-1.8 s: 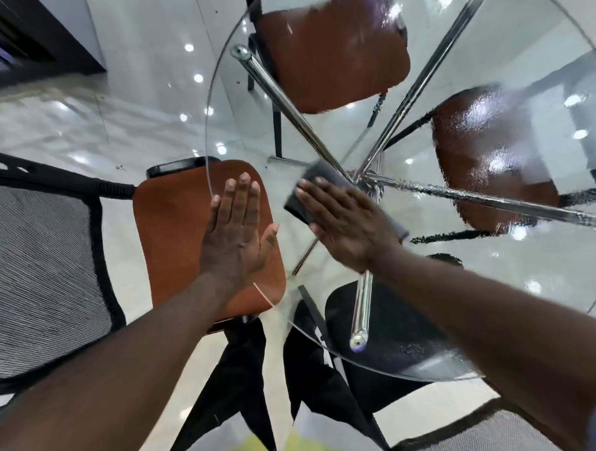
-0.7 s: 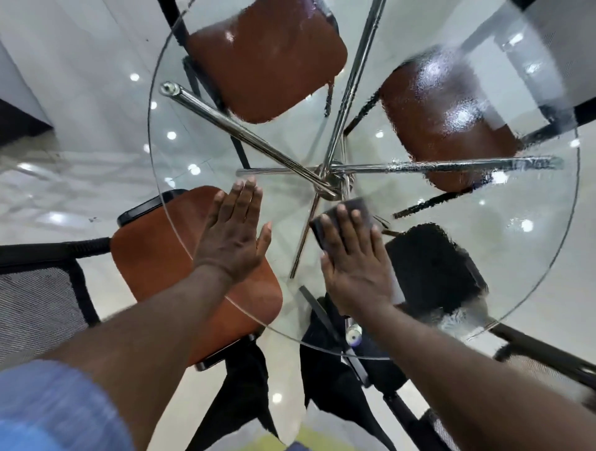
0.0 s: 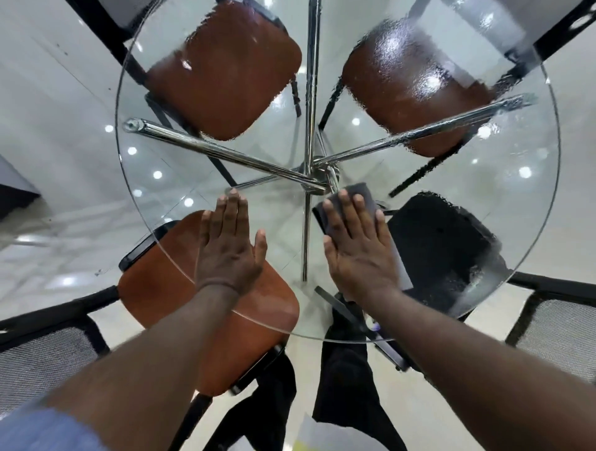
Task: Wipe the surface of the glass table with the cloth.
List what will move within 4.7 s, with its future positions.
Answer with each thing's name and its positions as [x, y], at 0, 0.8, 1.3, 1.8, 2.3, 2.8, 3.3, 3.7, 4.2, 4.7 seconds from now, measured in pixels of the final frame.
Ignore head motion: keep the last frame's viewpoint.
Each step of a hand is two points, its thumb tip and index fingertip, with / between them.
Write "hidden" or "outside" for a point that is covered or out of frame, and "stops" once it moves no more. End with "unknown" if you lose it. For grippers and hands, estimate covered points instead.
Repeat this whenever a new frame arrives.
gray folded cloth: [361, 238] [342, 204] [357, 242] [362, 262] [393, 247] [440, 246] [470, 239] [425, 262] [455, 256] [494, 235]
left hand: [257, 234]/[236, 197] [257, 234]/[237, 198] [258, 234]/[237, 199] [258, 235]/[237, 198] [259, 233]/[238, 198] [336, 247]/[337, 208] stops
right hand: [329, 240]/[333, 201] [312, 206]/[307, 170] [324, 236]/[324, 198] [333, 260]/[338, 223] [363, 240]/[382, 207] [414, 234]/[433, 201] [443, 237]/[447, 203] [387, 257]/[387, 223] [426, 238]/[454, 208] [473, 222]/[501, 197]

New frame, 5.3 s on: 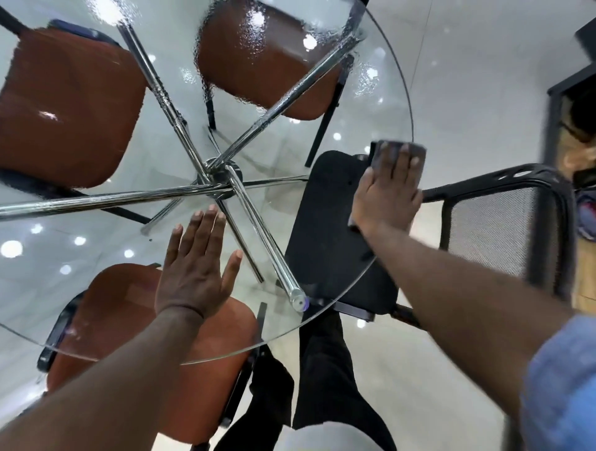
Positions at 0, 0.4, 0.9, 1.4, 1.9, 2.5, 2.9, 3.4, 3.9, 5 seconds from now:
gray folded cloth: [389, 184] [380, 157] [330, 177] [281, 188] [312, 175] [344, 159] [287, 127] [328, 195] [346, 183] [284, 177]
left hand: [232, 254]/[214, 215] [232, 253]/[215, 215] [234, 254]/[213, 216] [233, 254]/[212, 215] [233, 253]/[212, 215] [235, 254]/[213, 215] [234, 254]/[213, 216] [234, 254]/[213, 216] [236, 255]/[215, 215] [223, 253]/[200, 221]
right hand: [365, 179]/[385, 148] [363, 156]/[365, 123] [309, 194]/[283, 170] [258, 202]/[236, 174] [286, 176]/[288, 135] [319, 159]/[320, 119] [265, 132]/[249, 100] [315, 209]/[288, 188] [324, 203]/[303, 174] [253, 187]/[248, 150]

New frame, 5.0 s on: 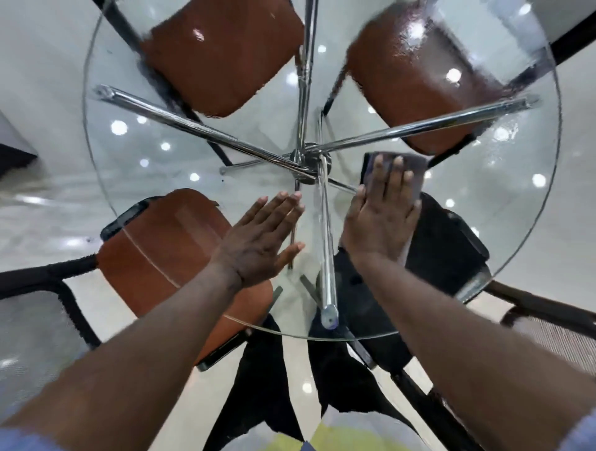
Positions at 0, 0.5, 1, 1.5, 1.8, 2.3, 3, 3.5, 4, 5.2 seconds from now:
gray folded cloth: [386, 205] [295, 164] [308, 236] [324, 319] [215, 286] [261, 275] [449, 312] outside outside outside
left hand: [294, 239]/[291, 200] [167, 261]/[155, 235] unknown
right hand: [352, 198]/[368, 163] [268, 158]/[280, 122] unknown

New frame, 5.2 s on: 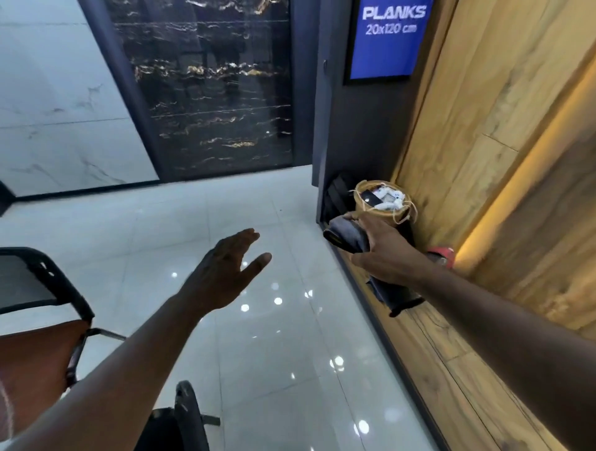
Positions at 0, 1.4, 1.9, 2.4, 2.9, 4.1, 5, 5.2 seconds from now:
gray folded cloth: [371, 260] [36, 291] outside outside outside outside outside outside
left hand: [262, 255]/[254, 232] outside [20, 422]/outside [39, 445]/outside outside [29, 446]/outside outside outside
right hand: [348, 258]/[342, 216] [34, 305]/outside outside outside outside outside outside outside

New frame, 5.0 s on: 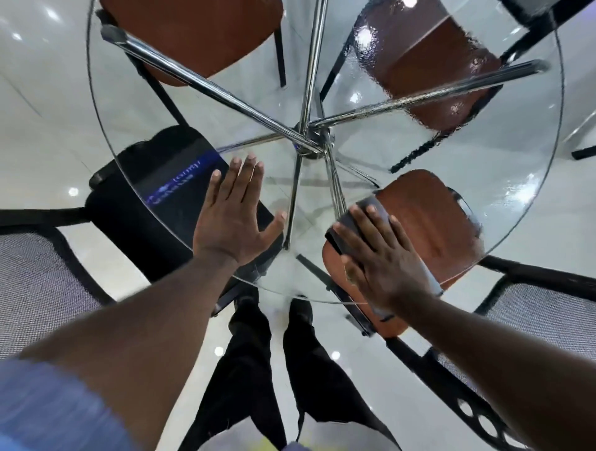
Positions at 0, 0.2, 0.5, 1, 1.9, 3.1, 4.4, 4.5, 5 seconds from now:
gray folded cloth: [382, 256] [351, 168] [389, 240] [414, 219] [406, 201] [359, 221] [462, 186] [498, 207] [501, 186]
left hand: [280, 211]/[253, 161] [278, 212]/[252, 162] [279, 211]/[253, 161] [279, 211]/[254, 161] [280, 211]/[255, 162] [286, 214]/[254, 163] [337, 210]/[347, 164] stops
right hand: [345, 243]/[339, 209] [319, 163]/[313, 128] [352, 240]/[344, 204] [378, 201]/[393, 166] [377, 191]/[377, 158] [328, 210]/[322, 177] [450, 170]/[461, 142] [487, 185]/[511, 160] [489, 167]/[513, 143]

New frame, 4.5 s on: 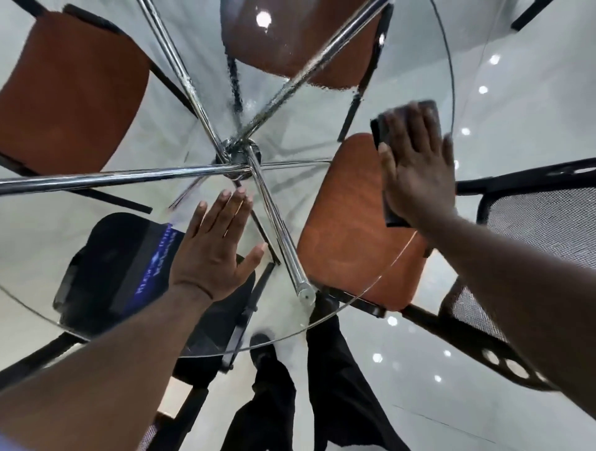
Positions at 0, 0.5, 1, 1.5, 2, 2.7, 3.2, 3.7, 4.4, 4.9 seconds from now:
gray folded cloth: [410, 160] [402, 138] [422, 141] [378, 181] [347, 174] [278, 99] [247, 91] [209, 108] [230, 52] [260, 73]
left hand: [257, 241]/[242, 195] [257, 243]/[244, 196] [257, 243]/[243, 196] [257, 242]/[243, 196] [257, 244]/[243, 196] [259, 242]/[225, 200] stops
right hand: [387, 145]/[398, 107] [380, 126]/[391, 88] [396, 124]/[408, 85] [352, 173]/[338, 138] [313, 187]/[291, 160] [255, 100]/[247, 62] [215, 87]/[198, 50] [173, 111]/[148, 84] [193, 39]/outside [236, 77]/[213, 45]

